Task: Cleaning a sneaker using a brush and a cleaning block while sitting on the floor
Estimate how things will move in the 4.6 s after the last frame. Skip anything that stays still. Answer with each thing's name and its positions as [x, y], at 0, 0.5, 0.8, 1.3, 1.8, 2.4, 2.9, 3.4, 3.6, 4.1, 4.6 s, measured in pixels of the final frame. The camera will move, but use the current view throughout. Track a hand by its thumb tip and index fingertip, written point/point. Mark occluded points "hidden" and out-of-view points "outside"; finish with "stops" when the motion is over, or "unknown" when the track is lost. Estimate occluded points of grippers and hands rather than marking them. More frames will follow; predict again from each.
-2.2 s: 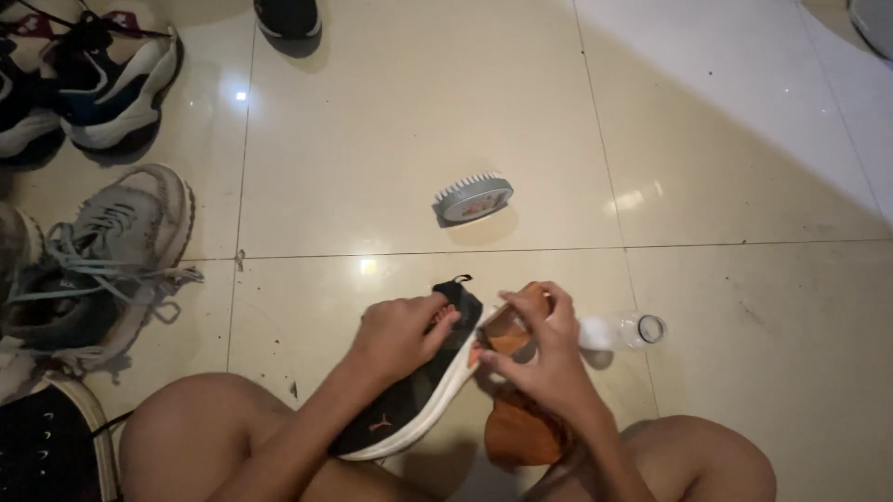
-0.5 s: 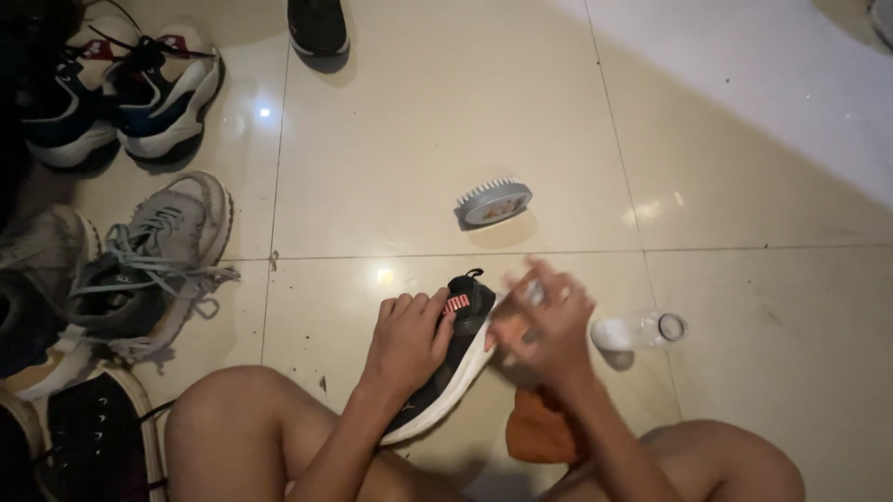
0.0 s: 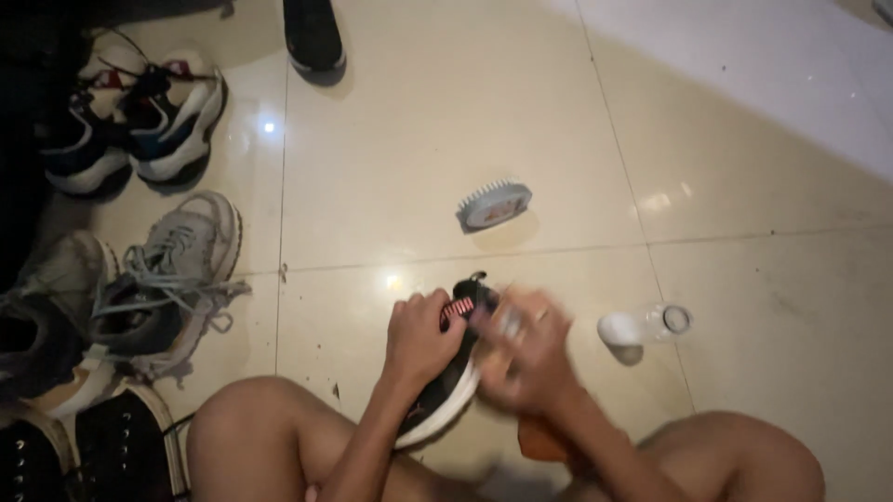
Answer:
wooden cleaning brush: [505, 339] [515, 317] [517, 316] [514, 317] [522, 307] [527, 300] [511, 326] [519, 300] [489, 354] [497, 344] [527, 300]
right hand: [483, 353]/[481, 313] [491, 338]/[485, 292] [494, 333]/[487, 295] [487, 346]/[489, 299] [491, 338]/[488, 297] [499, 333]/[494, 287] [488, 360]/[481, 316] [501, 328]/[513, 276] [477, 389]/[472, 326] [482, 383]/[476, 326] [511, 325]/[504, 279]

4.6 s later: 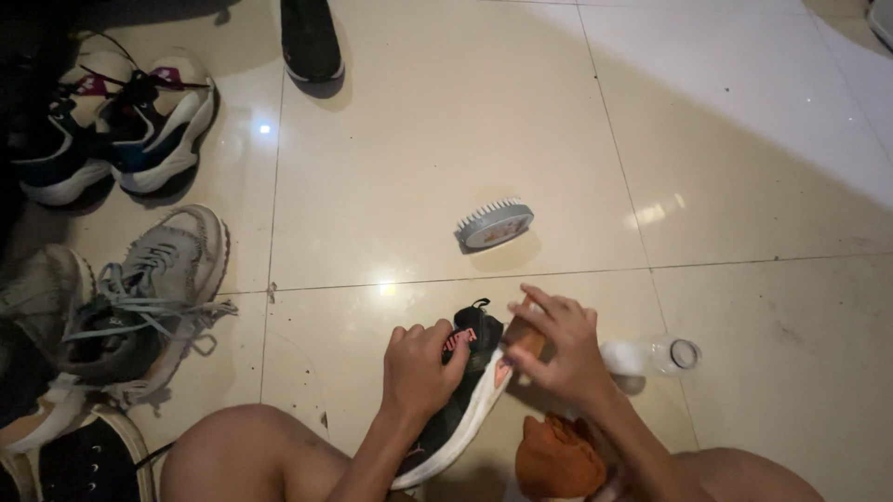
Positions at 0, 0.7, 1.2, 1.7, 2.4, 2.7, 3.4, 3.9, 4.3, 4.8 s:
black Puma sneaker with white sole: [451, 402] [453, 401] [445, 402] [446, 406] outside outside outside outside outside outside
wooden cleaning brush: [527, 332] [534, 338] [504, 377] [532, 352] outside outside outside outside outside outside
left hand: [463, 335]/[446, 350] [463, 335]/[444, 349] [460, 335]/[444, 348] [463, 333]/[446, 352] outside outside outside outside outside outside
right hand: [511, 359]/[504, 309] [507, 365]/[505, 325] [489, 393]/[476, 365] [512, 383]/[511, 331] outside outside outside outside outside outside

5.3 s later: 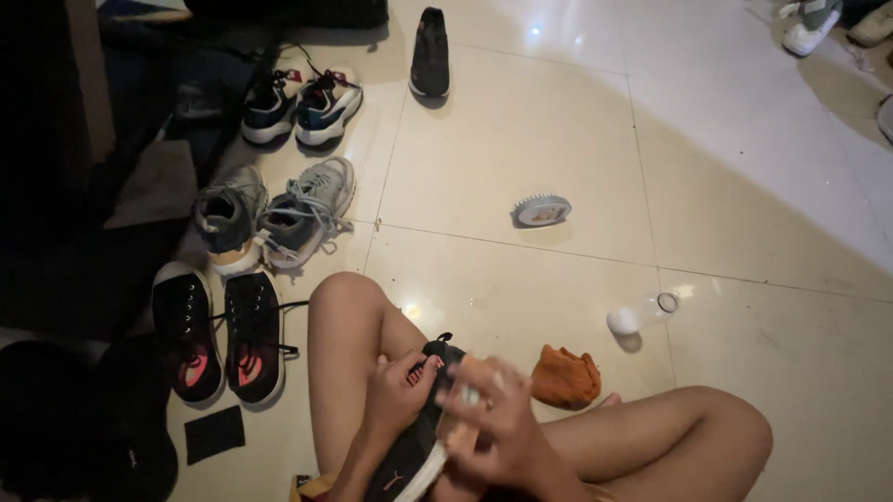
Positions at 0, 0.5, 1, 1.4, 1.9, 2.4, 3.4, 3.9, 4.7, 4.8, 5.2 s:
black Puma sneaker with white sole: [419, 428] [421, 432] [422, 437] [420, 435] [418, 437] [427, 431] [418, 430] [424, 436] [423, 419] [431, 418] [430, 392]
wooden cleaning brush: [465, 404] [493, 372] [494, 376] [482, 388] [486, 372] [504, 344] [473, 397] [488, 380] [480, 393] [494, 374] [474, 400]
right hand: [454, 421]/[444, 386] [468, 402]/[465, 364] [470, 405]/[464, 373] [465, 412]/[454, 380] [461, 398]/[449, 371] [517, 338]/[496, 319] [462, 416]/[449, 384] [472, 400]/[461, 368] [460, 422]/[455, 384] [473, 392]/[468, 362] [469, 419]/[454, 386]

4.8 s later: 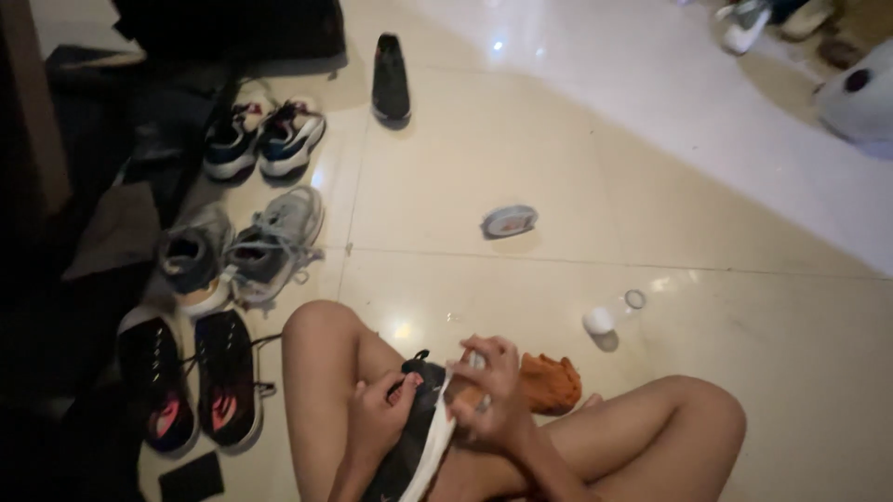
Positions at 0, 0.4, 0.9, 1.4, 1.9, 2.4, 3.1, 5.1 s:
black Puma sneaker with white sole: [414, 438] [412, 411] [418, 411] [415, 445] [410, 451] [407, 452] [406, 453] [422, 440]
wooden cleaning brush: [469, 386] [450, 415] [459, 393] [477, 376] [477, 371] [464, 385] [465, 381] [504, 441]
left hand: [410, 378]/[414, 383] [408, 375]/[412, 378] [408, 376]/[415, 381] [410, 376]/[417, 382] [411, 376]/[415, 386] [410, 376]/[412, 385] [410, 377]/[414, 385] [448, 417]/[405, 456]
right hand: [449, 407]/[442, 377] [447, 435]/[428, 403] [442, 417]/[436, 386] [462, 393]/[450, 366] [456, 397]/[446, 371] [449, 414]/[435, 393] [445, 413]/[435, 386] [497, 429]/[495, 407]

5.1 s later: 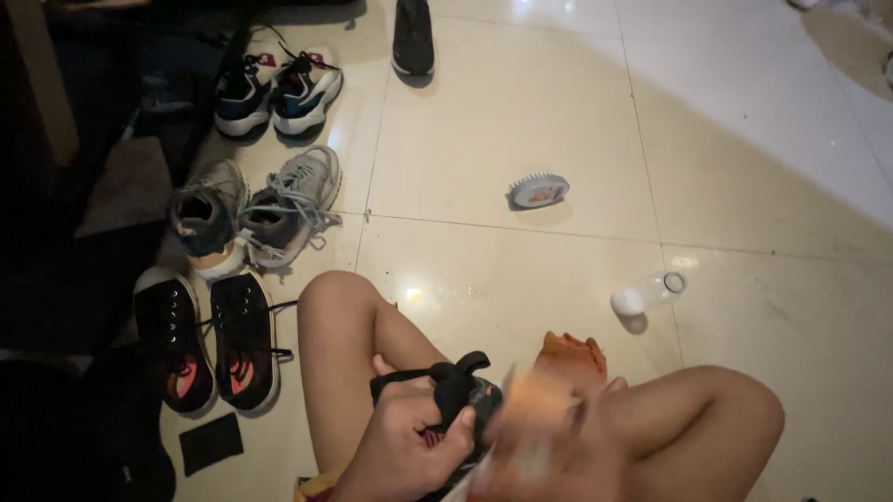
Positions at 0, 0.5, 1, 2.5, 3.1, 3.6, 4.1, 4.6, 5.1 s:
black Puma sneaker with white sole: [441, 427] [451, 433] [457, 433] [470, 444] [467, 412] [432, 409] stops
wooden cleaning brush: [529, 432] [558, 412] [571, 403] [566, 407] [555, 406] [554, 471] [528, 457] [561, 430] [581, 420]
left hand: [470, 404]/[423, 442] [473, 410]/[425, 448] [487, 399]/[432, 441] [473, 424]/[437, 455] [459, 411]/[471, 386] [488, 396]/[465, 394] [485, 393]/[460, 393] [491, 390]/[468, 386] [490, 391]/[469, 389]
right hand: [521, 420]/[520, 395] [560, 421]/[534, 384] [532, 407]/[545, 390] [559, 474]/[541, 419] [612, 424]/[539, 358] outside/[508, 432] [533, 433]/[572, 392] [604, 407]/[551, 378] [554, 454]/[554, 383]

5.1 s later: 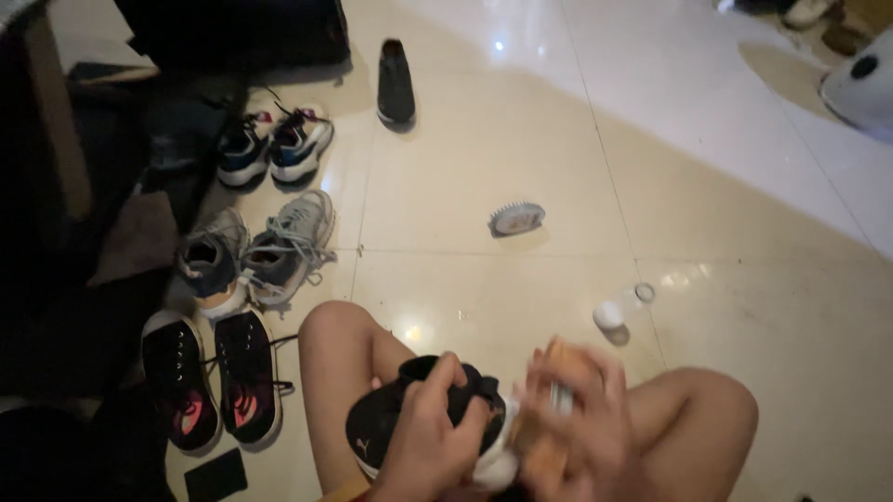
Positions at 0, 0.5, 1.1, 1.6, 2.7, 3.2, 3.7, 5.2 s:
black Puma sneaker with white sole: [427, 418] [417, 417] [412, 404] [417, 399] [417, 386] [419, 396] [429, 409] [423, 381]
wooden cleaning brush: [555, 409] [540, 380] [506, 420] [524, 405] [512, 401] [510, 419] [581, 346] [528, 370]
left hand: [478, 393]/[459, 393] [470, 389]/[451, 389] [457, 372]/[440, 375] [471, 356]/[446, 366] [468, 333]/[444, 342] [483, 349]/[461, 355] [486, 356]/[463, 366] [490, 331]/[464, 336]
right hand: [535, 441]/[531, 379] [517, 424]/[509, 376] [506, 462]/[473, 420] [482, 426]/[478, 414] [530, 382]/[549, 397] [510, 422]/[510, 422] [562, 367]/[578, 341] [499, 390]/[515, 362]

